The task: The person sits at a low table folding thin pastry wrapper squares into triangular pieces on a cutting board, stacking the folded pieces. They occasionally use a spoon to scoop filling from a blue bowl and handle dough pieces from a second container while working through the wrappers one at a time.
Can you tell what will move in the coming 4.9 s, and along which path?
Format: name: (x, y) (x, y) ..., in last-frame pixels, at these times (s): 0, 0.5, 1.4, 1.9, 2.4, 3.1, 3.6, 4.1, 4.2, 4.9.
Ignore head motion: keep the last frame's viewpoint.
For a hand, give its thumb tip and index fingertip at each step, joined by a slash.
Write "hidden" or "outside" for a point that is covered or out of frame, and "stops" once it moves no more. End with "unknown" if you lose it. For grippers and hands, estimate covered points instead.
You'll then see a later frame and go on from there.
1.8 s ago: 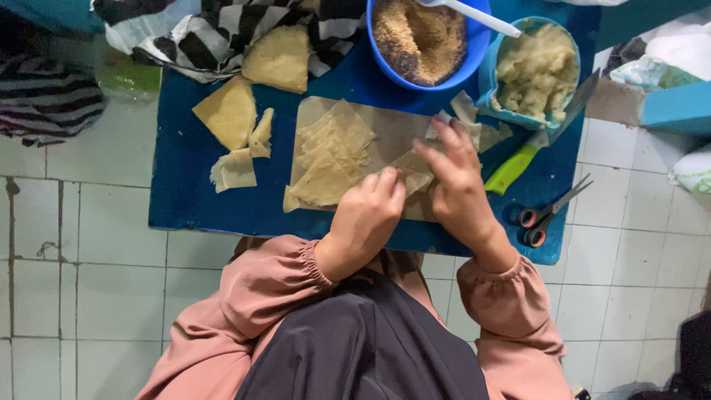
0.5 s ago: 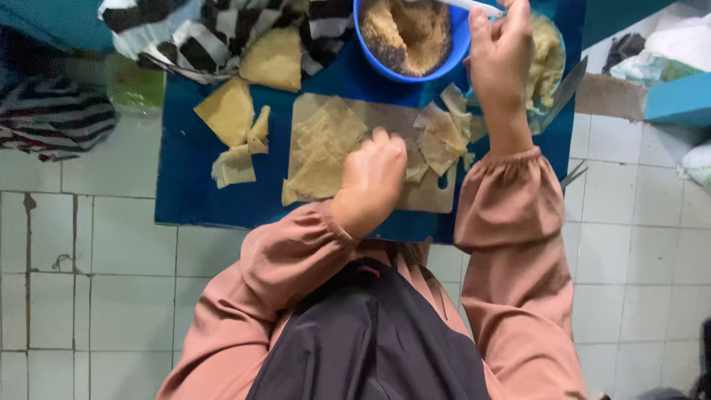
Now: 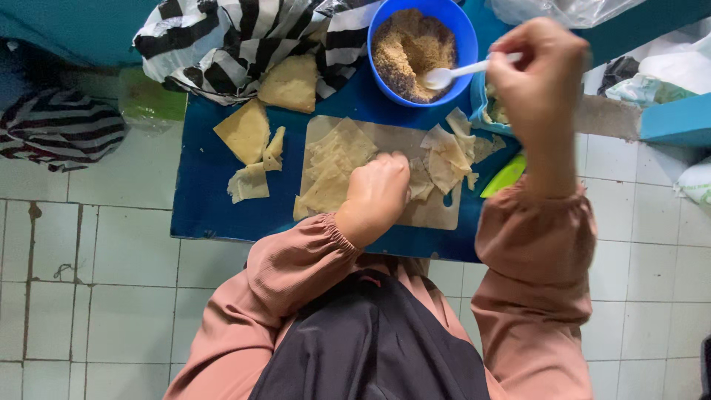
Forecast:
white plastic spoon: (469, 70) (479, 69) (461, 190) (430, 206) (455, 66) stops
left hand: (399, 184)/(394, 174) (394, 183)/(393, 175) (390, 190)/(382, 181) (399, 186)/(390, 185) (404, 192)/(402, 185) (402, 198)/(412, 192) (396, 195)/(401, 188) (392, 204)/(394, 197) (397, 190)/(398, 184) (395, 184)/(393, 180)
right hand: (504, 49)/(501, 48) (522, 45)/(497, 60) (500, 187)/(481, 189) (432, 244)/(434, 233) (467, 122)/(479, 110) (434, 195)/(446, 180) (415, 199)/(418, 186) (413, 192)/(419, 190) stops

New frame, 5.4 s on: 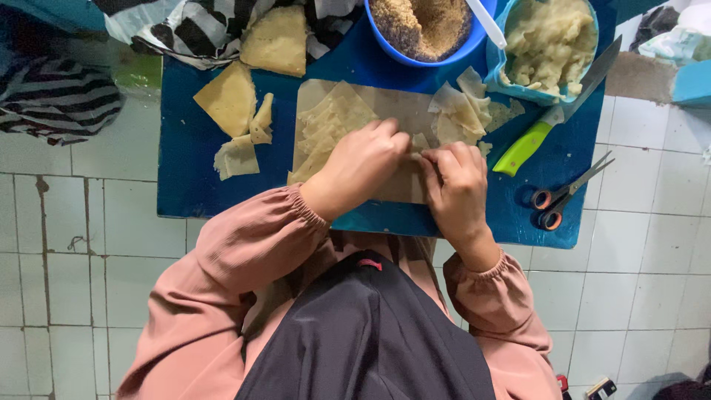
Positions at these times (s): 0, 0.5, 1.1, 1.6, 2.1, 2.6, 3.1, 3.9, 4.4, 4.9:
thin pastry wrapper: (418, 149) (417, 147) (422, 133) hidden hidden hidden hidden hidden hidden hidden
thin pastry wrapper: hidden hidden hidden (461, 125) (475, 114) (456, 144) (457, 145) (438, 127) (428, 139) (442, 144)
left hand: (396, 155)/(396, 149) (396, 170)/(405, 146) (345, 153)/(355, 104) (336, 177)/(339, 141) (415, 176)/(424, 157) (444, 136)/(456, 134) (435, 143)/(441, 141) (405, 122)/(408, 120) (424, 150)/(428, 143) (400, 141)/(405, 134)
right hand: (421, 162)/(425, 157) (426, 172)/(429, 142) (429, 144)/(431, 130) unknown

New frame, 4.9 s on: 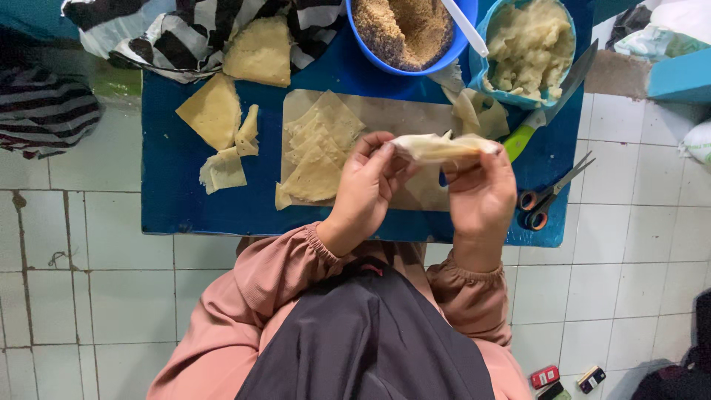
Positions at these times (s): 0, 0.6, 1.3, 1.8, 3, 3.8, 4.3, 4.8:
thin pastry wrapper: (428, 148) (408, 169) (411, 161) (408, 172) (418, 173) stops
left hand: (387, 145)/(391, 138) (407, 154)/(416, 149) (392, 185)/(408, 167) (373, 195)/(389, 183) (398, 172)/(402, 165) (389, 188)/(401, 170) (389, 178)/(392, 176) (390, 180)/(393, 176)
right hand: (491, 149)/(482, 144) (494, 142)/(505, 115) (427, 178)/(428, 162) (444, 87)/(445, 87) (515, 123)/(510, 103) (443, 177)/(418, 140) (455, 167)/(431, 139) (456, 170)/(418, 150)

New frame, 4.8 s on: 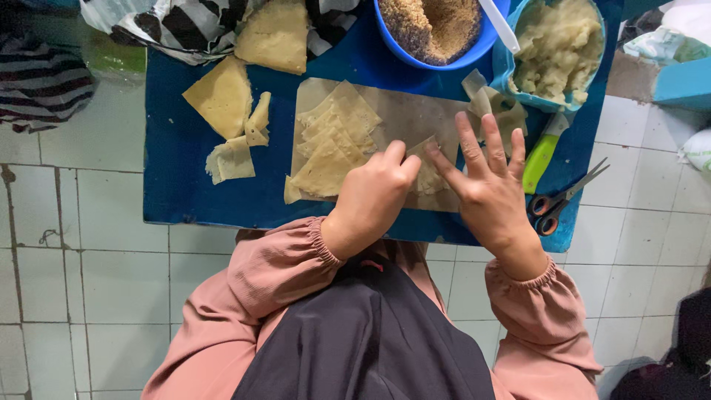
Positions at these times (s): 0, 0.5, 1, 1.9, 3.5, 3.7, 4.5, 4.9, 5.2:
white plastic spoon: (494, 17) (494, 17) (494, 17) (508, 10) (554, 15) (542, 13) (487, 6) stops
left hand: (400, 176)/(404, 173) (398, 174)/(404, 168) (403, 161)/(405, 154) (409, 164)/(413, 150) (415, 172)/(407, 169) (415, 170)/(406, 166) (415, 174)/(408, 156) (419, 172)/(419, 154) (416, 174)/(419, 168)
right hand: (467, 170)/(430, 147) (503, 147)/(479, 122) (536, 90)/(541, 65) outside (545, 22)/(540, 14) unknown

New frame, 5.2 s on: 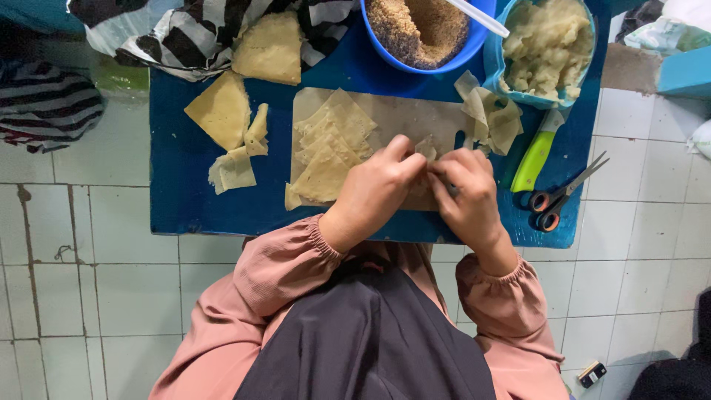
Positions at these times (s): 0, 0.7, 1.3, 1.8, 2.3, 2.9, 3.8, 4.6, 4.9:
thin pastry wrapper: (427, 156) (423, 155) (419, 150) (425, 158) (422, 144) (447, 121) hidden hidden hidden
thin pastry wrapper: hidden hidden hidden hidden (500, 123) (491, 128) (475, 137) (425, 157) (423, 153)
left hand: (414, 175)/(416, 169) (407, 165)/(408, 158) (407, 153)/(404, 146) (412, 163)/(423, 148) (404, 175)/(411, 149) (369, 169)/(364, 119) (424, 186)/(421, 138) (403, 154)/(395, 134) (410, 177)/(408, 156)
right hand: (431, 178)/(433, 169) (428, 176)/(427, 168) (426, 166)/(432, 160) (426, 172)/(430, 158) (430, 167)/(434, 141) (462, 127)/(463, 114) (489, 137)/(481, 132) (484, 137)/(491, 139) (516, 153)/(519, 147)

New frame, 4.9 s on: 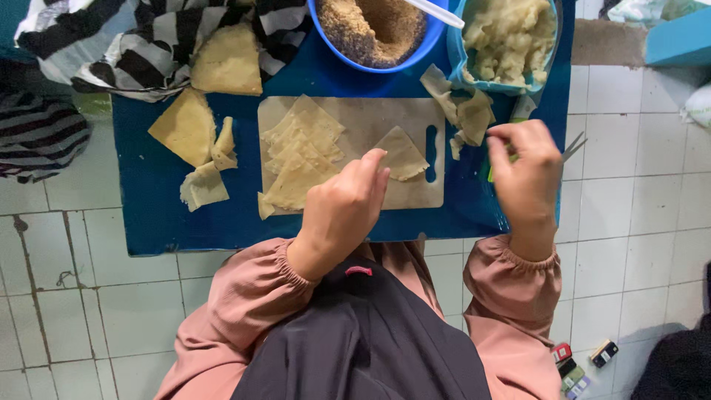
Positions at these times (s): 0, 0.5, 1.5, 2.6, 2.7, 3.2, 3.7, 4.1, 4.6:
thin pastry wrapper: (400, 156) (400, 156) (400, 156) (400, 156) (400, 156) (400, 156) (400, 156) (400, 156) (399, 141)
torn strip of pastry wrapper: (224, 144) (224, 144) (224, 144) (248, 156) (283, 166) (480, 162) (426, 179) (399, 184) (403, 158)
left hand: (386, 173)/(381, 151) (394, 184)/(392, 173) (203, 170)/(191, 156) (262, 164)/(245, 143) (286, 167)/(284, 159) (375, 127)/(388, 99) (419, 181)/(417, 173) (384, 185)/(381, 175) (380, 149)/(386, 122)
right hand: (494, 138)/(496, 132) (484, 138)/(492, 131) (477, 107)/(488, 87) (271, 161)/(270, 145) (298, 175)/(298, 153) (478, 156)/(483, 150) (434, 167)/(447, 157) (410, 180)/(421, 159) (428, 155)/(438, 137)

